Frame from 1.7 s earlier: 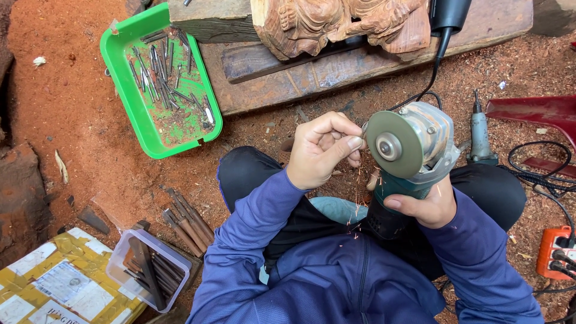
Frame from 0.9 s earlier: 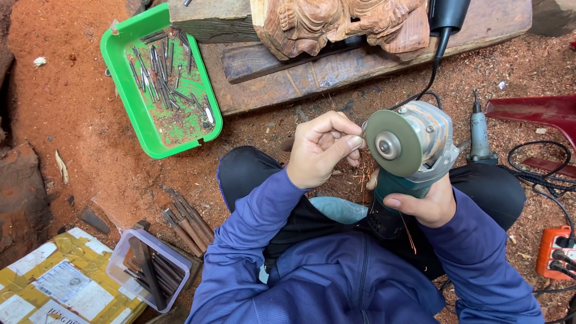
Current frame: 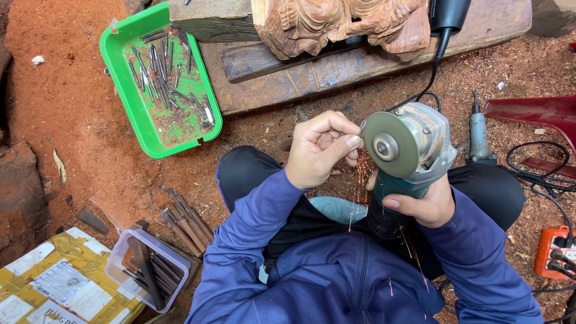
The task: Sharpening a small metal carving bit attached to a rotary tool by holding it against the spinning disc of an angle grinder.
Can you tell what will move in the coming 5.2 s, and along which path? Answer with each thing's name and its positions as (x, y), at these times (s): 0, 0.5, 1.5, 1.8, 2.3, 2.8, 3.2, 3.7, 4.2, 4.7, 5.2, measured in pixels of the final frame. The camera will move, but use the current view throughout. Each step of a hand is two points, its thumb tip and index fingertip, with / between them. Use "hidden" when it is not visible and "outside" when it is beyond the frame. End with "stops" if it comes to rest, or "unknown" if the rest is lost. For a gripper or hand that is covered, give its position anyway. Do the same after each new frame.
teal angle grinder: hidden hidden hidden hidden (469, 176) (470, 217) (417, 186) (399, 148) (378, 151) (375, 155) (374, 156)
small pointed metal carving bit: (362, 129) (362, 129) (363, 131) (360, 127) (341, 150) (327, 174) (320, 127) (314, 112) (312, 113) (315, 115) (317, 115)
left hand: (355, 138)/(361, 131) (356, 138)/(361, 132) (357, 140)/(363, 133) (354, 139)/(360, 132) (340, 164)/(340, 161) (326, 197)/(325, 184) (315, 146)/(320, 136) (311, 125)/(311, 115) (306, 123)/(307, 115) (309, 125)/(309, 116) (310, 125)/(312, 117)

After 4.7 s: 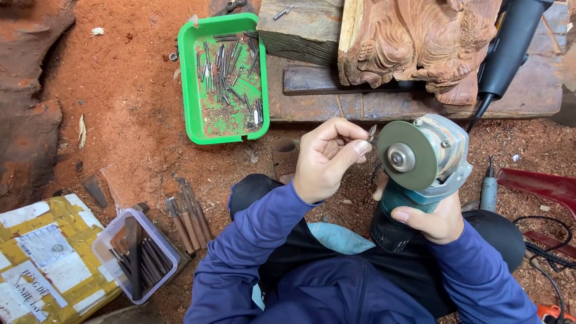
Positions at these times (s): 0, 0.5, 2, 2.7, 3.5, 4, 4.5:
teal angle grinder: (417, 182) (416, 183) (415, 182) (418, 183) (415, 184) (418, 183) (445, 181)
left hand: (364, 142)/(365, 135) (366, 142)/(368, 136) (367, 144)/(370, 138) (368, 147)/(371, 140) (367, 147)/(371, 140) (368, 147)/(372, 140) (368, 151)/(368, 146)
right hand: (393, 212)/(392, 164) (391, 213)/(389, 170) (383, 218)/(376, 188) (383, 223)/(376, 196) (382, 223)/(375, 194) (386, 225)/(376, 197) (418, 219)/(407, 168)

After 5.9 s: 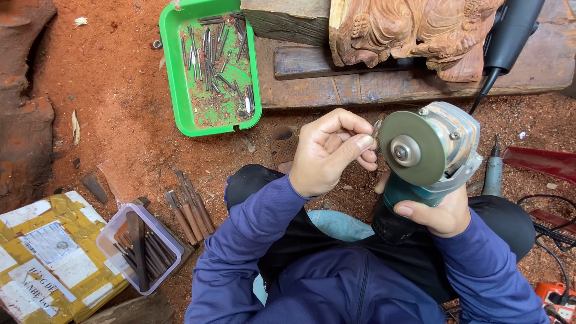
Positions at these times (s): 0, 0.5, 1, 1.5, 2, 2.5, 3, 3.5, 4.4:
teal angle grinder: (422, 172) (420, 172) (419, 172) (419, 172) (419, 173) (420, 172) (422, 172) (446, 167) (434, 168)
right hand: (396, 209)/(393, 150) (384, 218)/(394, 169) (388, 219)/(395, 167) (391, 218)/(396, 164) (395, 216)/(396, 162) (399, 215)/(397, 160) (404, 211)/(399, 157) (418, 209)/(410, 153) (409, 207)/(404, 152)

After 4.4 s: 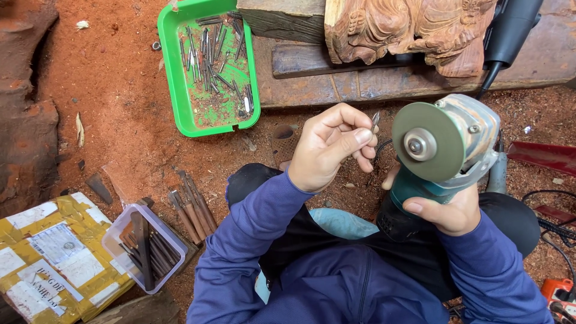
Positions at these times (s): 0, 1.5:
teal angle grinder: (434, 166) (422, 169)

